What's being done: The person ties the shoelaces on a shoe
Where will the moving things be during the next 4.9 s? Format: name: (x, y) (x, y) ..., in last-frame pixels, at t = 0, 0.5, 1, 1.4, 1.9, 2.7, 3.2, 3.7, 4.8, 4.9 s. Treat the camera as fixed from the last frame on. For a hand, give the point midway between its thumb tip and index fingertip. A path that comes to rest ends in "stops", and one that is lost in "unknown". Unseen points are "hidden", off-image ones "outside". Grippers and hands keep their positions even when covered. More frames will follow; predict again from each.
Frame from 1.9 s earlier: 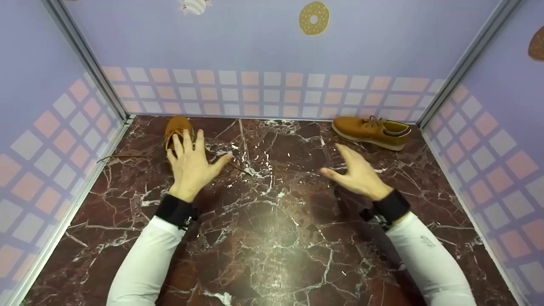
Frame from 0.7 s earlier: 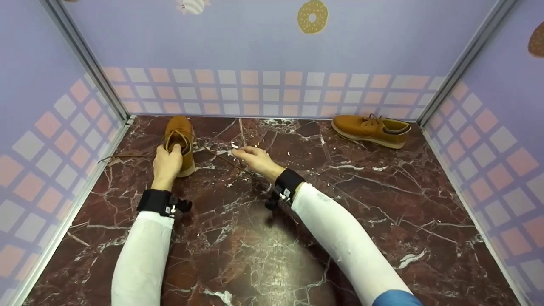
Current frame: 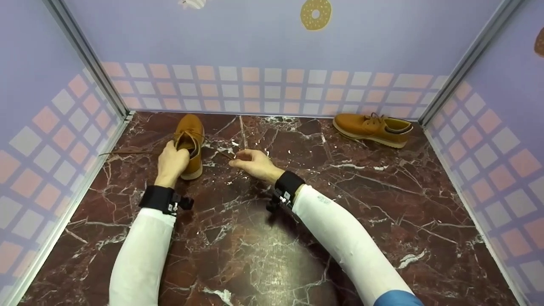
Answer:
tan leather shoe: (190, 145) (203, 151) (222, 157) (234, 160) (251, 166) (268, 179) (278, 187) (283, 193) stops
brown shoelace: (189, 134) (202, 140) (221, 146) (234, 149) (251, 153) (269, 165) (278, 174) (284, 179) stops
left hand: (175, 142) (191, 145) (212, 150) (224, 154) (244, 161) (264, 176) (275, 185) (278, 189) (267, 181) (268, 181)
right hand: (231, 155) (225, 158) (226, 155) (236, 157) (255, 162) (276, 176) (286, 186) (291, 192) (293, 179) (293, 179)

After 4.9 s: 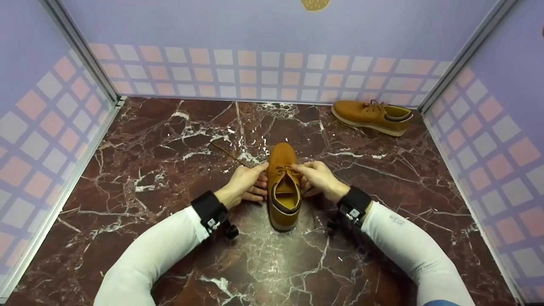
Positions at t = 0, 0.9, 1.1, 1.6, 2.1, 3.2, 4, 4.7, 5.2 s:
brown shoelace: (284, 171) (284, 169) (285, 169) (282, 168) (286, 165) (284, 156) (285, 158) (287, 154) (288, 155)
left hand: (265, 169) (263, 148) (266, 146) (266, 141) (284, 145) (293, 157) (290, 150) (285, 146) (286, 146)
right hand: (290, 167) (307, 149) (309, 147) (317, 141) (314, 128) (267, 128) (286, 155) (298, 140) (307, 136)

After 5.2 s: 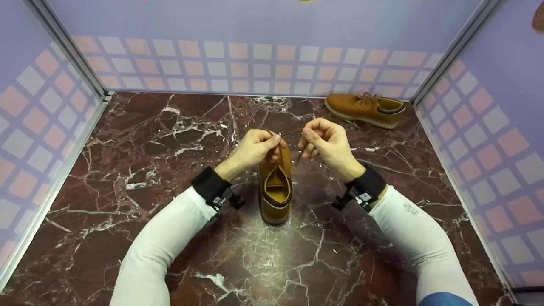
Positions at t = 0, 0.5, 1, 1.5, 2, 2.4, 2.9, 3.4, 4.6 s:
brown shoelace: (282, 149) (282, 155) (279, 156) (279, 154) (280, 153) (279, 153) (281, 152) (279, 156) (278, 165)
left hand: (280, 140) (280, 140) (279, 140) (276, 140) (278, 142) (277, 143) (278, 142) (272, 134) (225, 133)
right hand: (301, 130) (291, 137) (282, 156) (282, 153) (278, 152) (277, 154) (290, 127) (308, 109) (327, 132)

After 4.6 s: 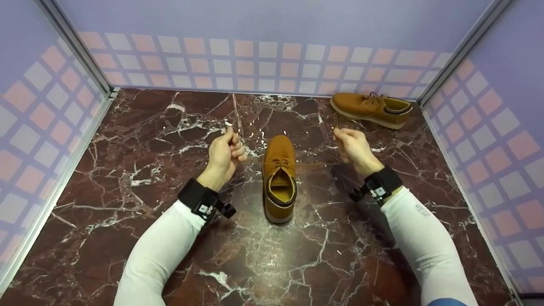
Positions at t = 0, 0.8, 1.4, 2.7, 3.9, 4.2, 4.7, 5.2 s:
left hand: (230, 132) (235, 135) (267, 155) (264, 171) (266, 161) (270, 156) (272, 151) (275, 149)
right hand: (332, 132) (331, 136) (306, 148) (295, 166) stops

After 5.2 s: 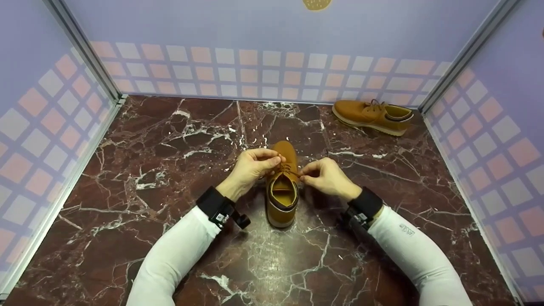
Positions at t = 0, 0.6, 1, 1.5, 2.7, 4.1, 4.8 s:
brown shoelace: (286, 170) (286, 171) (286, 171) (288, 169) (285, 155) (278, 162) (281, 162)
right hand: (297, 174) (297, 176) (298, 177) (305, 164) (277, 118) (260, 140) (275, 153)

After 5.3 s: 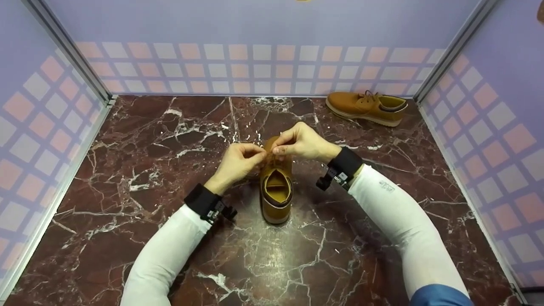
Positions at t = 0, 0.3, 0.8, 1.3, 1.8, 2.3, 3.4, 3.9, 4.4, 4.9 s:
left hand: (264, 152) (259, 164) (253, 162) (248, 139) (256, 143) (262, 138) (271, 148) (275, 162) (270, 155) (276, 154)

